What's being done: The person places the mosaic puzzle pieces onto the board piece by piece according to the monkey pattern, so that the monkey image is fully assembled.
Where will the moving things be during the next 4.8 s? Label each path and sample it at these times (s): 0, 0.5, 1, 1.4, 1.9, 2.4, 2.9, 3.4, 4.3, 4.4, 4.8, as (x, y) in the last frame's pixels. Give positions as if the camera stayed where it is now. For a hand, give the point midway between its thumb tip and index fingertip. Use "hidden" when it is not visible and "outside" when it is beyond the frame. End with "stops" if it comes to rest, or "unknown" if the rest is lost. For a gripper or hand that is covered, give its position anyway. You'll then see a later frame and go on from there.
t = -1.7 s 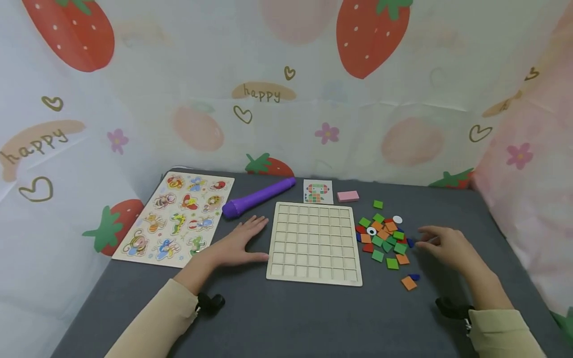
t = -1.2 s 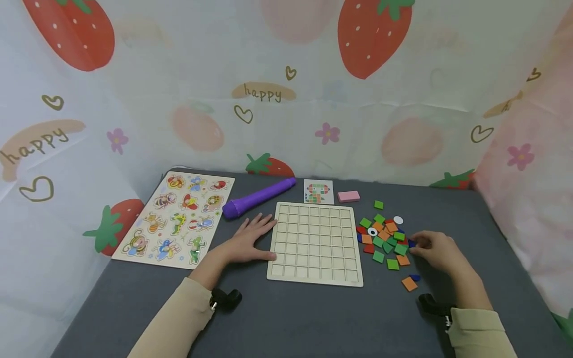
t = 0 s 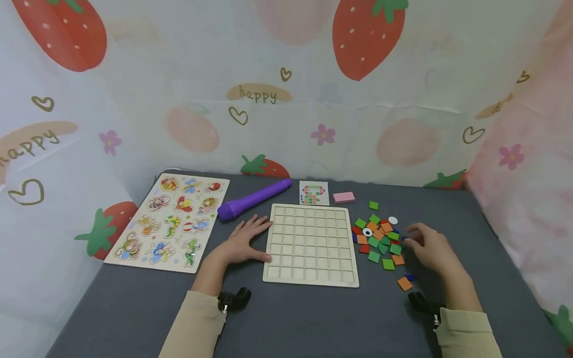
blue semicircle tile: (404, 238) (373, 233) (344, 229) (340, 231) stops
orange square tile: (362, 240) (362, 240) (362, 240) (362, 240) (362, 240) (362, 240) (362, 240) (362, 239) (336, 230) (334, 230) (331, 231)
right hand: (392, 233) (362, 222) (338, 223) (334, 226) (333, 226) (350, 219) (354, 230) (353, 235) (331, 223) (328, 222) (324, 224)

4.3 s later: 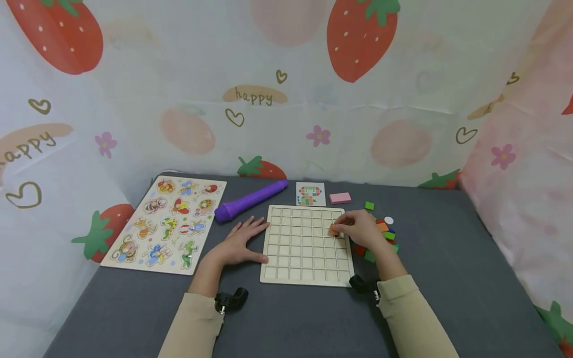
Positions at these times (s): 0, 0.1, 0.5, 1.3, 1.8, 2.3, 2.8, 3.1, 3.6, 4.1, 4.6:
red quarter-circle tile: hidden hidden hidden hidden hidden hidden (393, 241) (393, 240) (393, 239) (392, 239) (390, 226)
right hand: (327, 223) (325, 223) (321, 225) (337, 220) (358, 221) (370, 225) (380, 233) (383, 237) (380, 238) (382, 239) (374, 222)

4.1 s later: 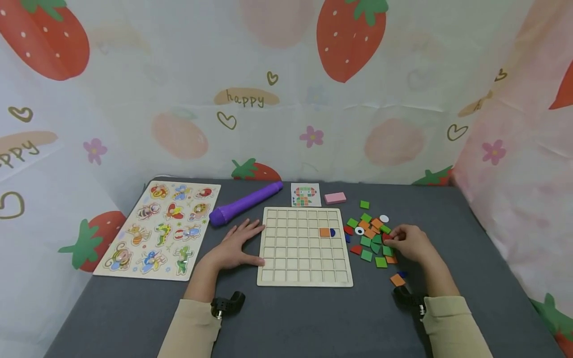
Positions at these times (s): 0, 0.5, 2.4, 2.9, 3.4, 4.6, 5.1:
red quarter-circle tile: (388, 237) (385, 224) (333, 214) (327, 216) (323, 220) stops
right hand: (378, 237) (369, 220) (325, 209) (319, 212) (317, 216) (339, 221) (341, 226)

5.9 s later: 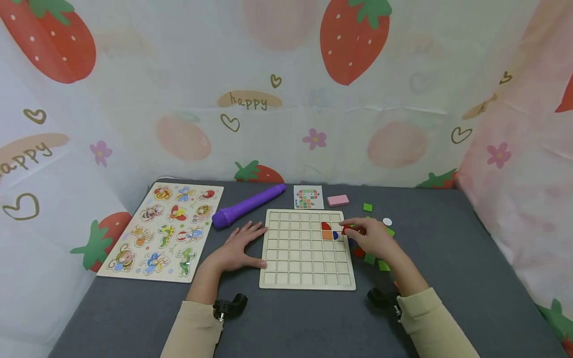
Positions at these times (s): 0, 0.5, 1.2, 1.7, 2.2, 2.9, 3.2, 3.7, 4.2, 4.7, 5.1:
red quarter-circle tile: (345, 230) (330, 240) (326, 246) stops
green square tile: (369, 259) (369, 259) (369, 259) (369, 259) (369, 259) (369, 259) (369, 259) (369, 259) (370, 258) (371, 259) (358, 245)
right hand: (336, 226) (325, 233) (321, 237) (324, 231) (340, 227) (359, 232) (366, 237) (370, 245) (361, 252) (361, 255) (349, 241)

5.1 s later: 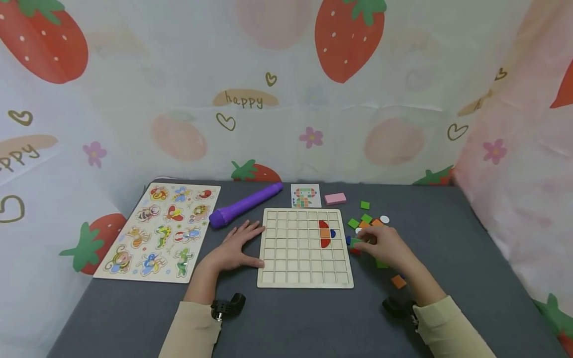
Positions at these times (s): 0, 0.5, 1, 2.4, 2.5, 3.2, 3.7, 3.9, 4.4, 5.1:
green square tile: (355, 243) (330, 234) (315, 239) stops
round white eye tile: (359, 231) (359, 231) (359, 231) hidden hidden (360, 232) (359, 232) (351, 229) (326, 229) (314, 233)
right hand: (347, 239) (325, 230) (310, 233) (329, 230) (333, 229) (349, 227) (349, 228) (342, 226) (319, 225) (307, 229)

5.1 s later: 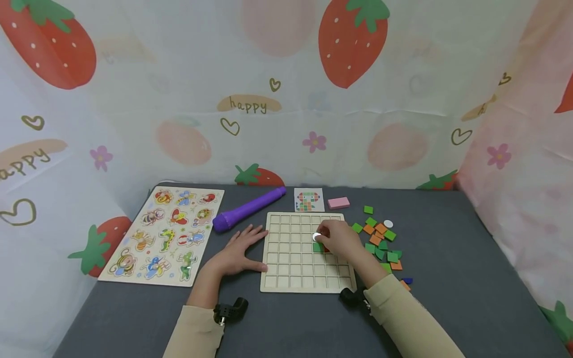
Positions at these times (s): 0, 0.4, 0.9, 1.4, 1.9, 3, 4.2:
lime green square tile: (357, 228) (357, 228) (357, 227) (356, 227) (357, 227) (317, 225) (317, 228)
right hand: (310, 233) (310, 232) (324, 223) (346, 222) (348, 224) (311, 219) (324, 218)

